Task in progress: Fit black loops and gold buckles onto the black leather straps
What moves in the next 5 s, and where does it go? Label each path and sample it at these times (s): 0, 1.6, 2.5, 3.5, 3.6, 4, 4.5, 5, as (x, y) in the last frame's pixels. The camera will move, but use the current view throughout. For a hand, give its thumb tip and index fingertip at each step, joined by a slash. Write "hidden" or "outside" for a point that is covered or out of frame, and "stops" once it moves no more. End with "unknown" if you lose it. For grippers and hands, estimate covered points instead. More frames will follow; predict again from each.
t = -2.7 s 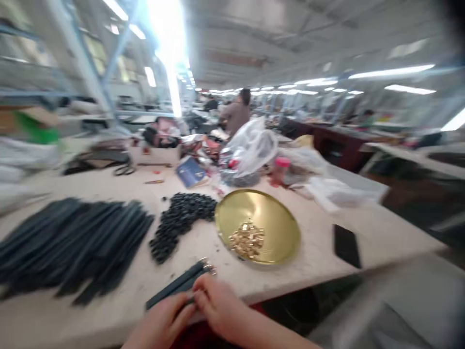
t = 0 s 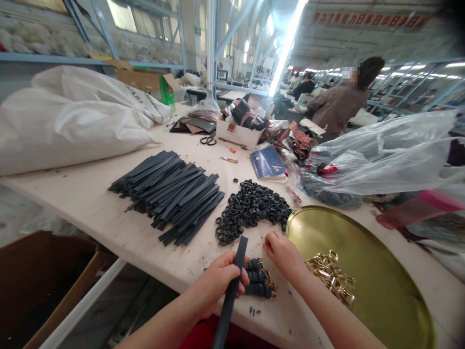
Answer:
black leather strap: (231, 291) (261, 294) (249, 258) (288, 275) (292, 279) (284, 291) (269, 294) (266, 295)
gold buckle: hidden hidden hidden (314, 268) (312, 277) (291, 281) (279, 284) (274, 283)
left hand: (243, 274)/(250, 263) (257, 304)/(256, 318) (251, 263)/(244, 277) (289, 282)/(283, 295) (294, 287)/(288, 299) (279, 294)/(278, 306) (265, 298)/(264, 312) (263, 297)/(263, 313)
right hand: (269, 242)/(266, 243) (270, 303)/(265, 289) (308, 222)/(304, 224) (315, 265)/(307, 258) (314, 275)/(306, 265) (295, 277)/(295, 270) (283, 275)/(284, 271) (279, 281)/(272, 273)

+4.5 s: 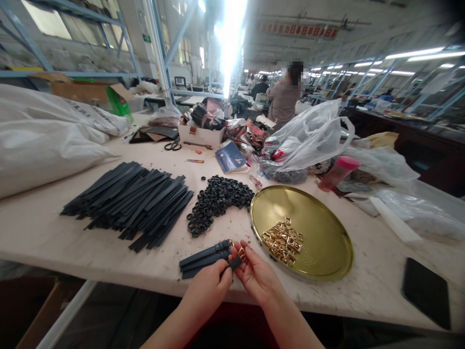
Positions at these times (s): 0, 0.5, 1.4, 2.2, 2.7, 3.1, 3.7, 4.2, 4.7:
black leather strap: (234, 264) (229, 264) (235, 270) (232, 265) (215, 236) (215, 226) (223, 267) (232, 273) (224, 273)
gold buckle: (241, 253) (236, 254) (232, 270) hidden hidden hidden hidden (227, 267) (232, 269)
small black loop: hidden hidden hidden hidden (239, 206) (231, 229) (230, 260) hidden hidden
left hand: (230, 267)/(232, 279) (227, 267)/(230, 280) (232, 277)/(231, 288) (231, 276)/(222, 288) (219, 243)/(218, 251) (219, 234)/(219, 242) (230, 265)/(232, 277) (228, 271)/(224, 266) (227, 275)/(228, 273)
right hand: (243, 245)/(244, 242) (239, 250)/(235, 247) (231, 276)/(235, 272) (226, 273)/(229, 275) (243, 207)/(239, 209) (231, 226)/(226, 231) (230, 259)/(223, 260) (242, 255)/(235, 268) (230, 272)/(235, 280)

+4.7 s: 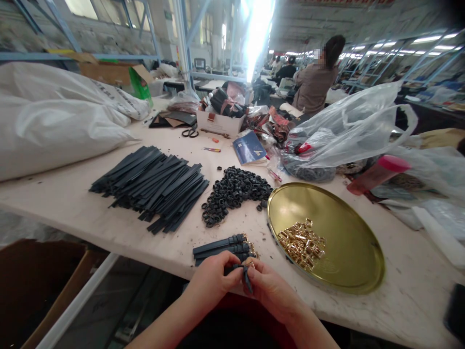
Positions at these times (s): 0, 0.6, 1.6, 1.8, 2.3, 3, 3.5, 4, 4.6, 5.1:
black leather strap: (241, 270) (247, 291) (210, 263) stops
black leather strap: hidden hidden hidden hidden (212, 259) (217, 264) (217, 241) (208, 249) (210, 257) (202, 313)
gold buckle: (246, 265) (266, 290) hidden hidden (253, 259) (253, 259) hidden hidden hidden hidden
left hand: (242, 270)/(241, 268) (251, 299)/(250, 292) (187, 210)/(189, 210) (180, 202)/(184, 204) (211, 268)/(223, 246) (220, 259)/(228, 245) (219, 237)/(216, 237) (209, 244)/(206, 245) (219, 256)/(214, 256) (233, 288)/(247, 288)
right hand: (246, 269)/(250, 277) (252, 285)/(249, 286) (235, 239)/(232, 237) (236, 240)/(233, 237) (261, 209)/(258, 206) (251, 218)/(249, 216) (254, 252)/(254, 253) (255, 262)/(253, 251) (253, 258)/(250, 252) (251, 264)/(241, 262)

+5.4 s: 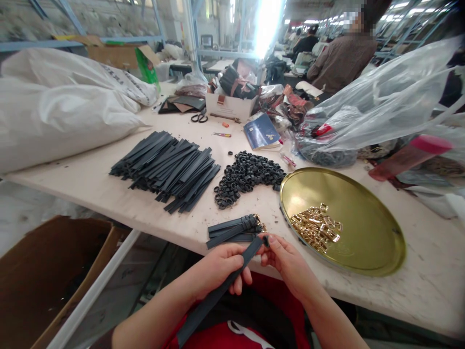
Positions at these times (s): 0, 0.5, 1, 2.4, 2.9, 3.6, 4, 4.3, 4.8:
black leather strap: (222, 288) (254, 259) (262, 243) hidden hidden (276, 242) (270, 250) (269, 249) (267, 254)
gold buckle: hidden hidden hidden (288, 196) (286, 209) (282, 234) (265, 247) (262, 251) (257, 256)
small black loop: (265, 240) (259, 253) hidden hidden hidden hidden hidden hidden hidden
left hand: (249, 263)/(263, 256) (252, 263)/(256, 276) (256, 247)/(257, 240) unknown
right hand: (269, 237)/(258, 238) (258, 247)/(251, 247) (260, 248)/(261, 234) (294, 200)/(291, 200) unknown

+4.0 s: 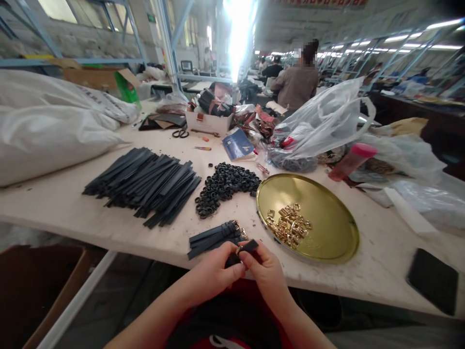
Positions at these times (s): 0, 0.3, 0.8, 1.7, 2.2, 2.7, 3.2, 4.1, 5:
black leather strap: (243, 251) (243, 250) (241, 255) (223, 228) (221, 230) (218, 232) (226, 221) (229, 243) (231, 245)
gold buckle: (239, 249) (236, 254) (233, 258) hidden hidden hidden hidden hidden hidden
small black loop: hidden hidden hidden hidden hidden (239, 215) (233, 219) (235, 239) (234, 244)
left hand: (243, 264)/(242, 263) (242, 258)/(238, 265) (238, 263)/(232, 270) (221, 230)/(222, 236) (222, 232)/(221, 240) (220, 237)/(219, 243) (224, 225)/(226, 231) (226, 246)/(225, 258) (230, 249)/(233, 262)
right hand: (241, 252)/(239, 248) (244, 247)/(242, 256) (238, 257)/(238, 258) (247, 200)/(248, 201) (236, 208)/(238, 211) (241, 211)/(240, 213) (229, 222)/(234, 223) (236, 238)/(236, 235) (235, 242)/(232, 243)

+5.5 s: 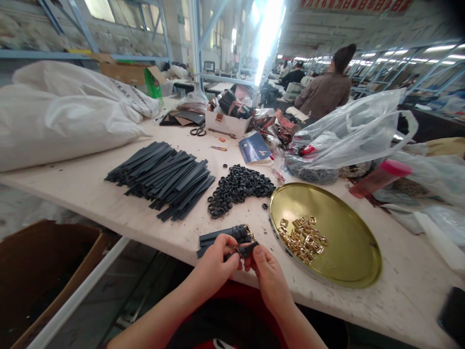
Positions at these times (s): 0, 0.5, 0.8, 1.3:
black leather strap: (246, 250) (242, 265) (241, 255) (242, 271)
gold buckle: (238, 249) (244, 257) (258, 250) (255, 274)
left hand: (238, 256)/(237, 250) (240, 260)/(237, 260) (243, 262)/(242, 258) (245, 273)/(244, 268)
right hand: (256, 245)/(243, 252) (245, 258)/(245, 266) (247, 246)/(251, 247) (244, 271)/(241, 274)

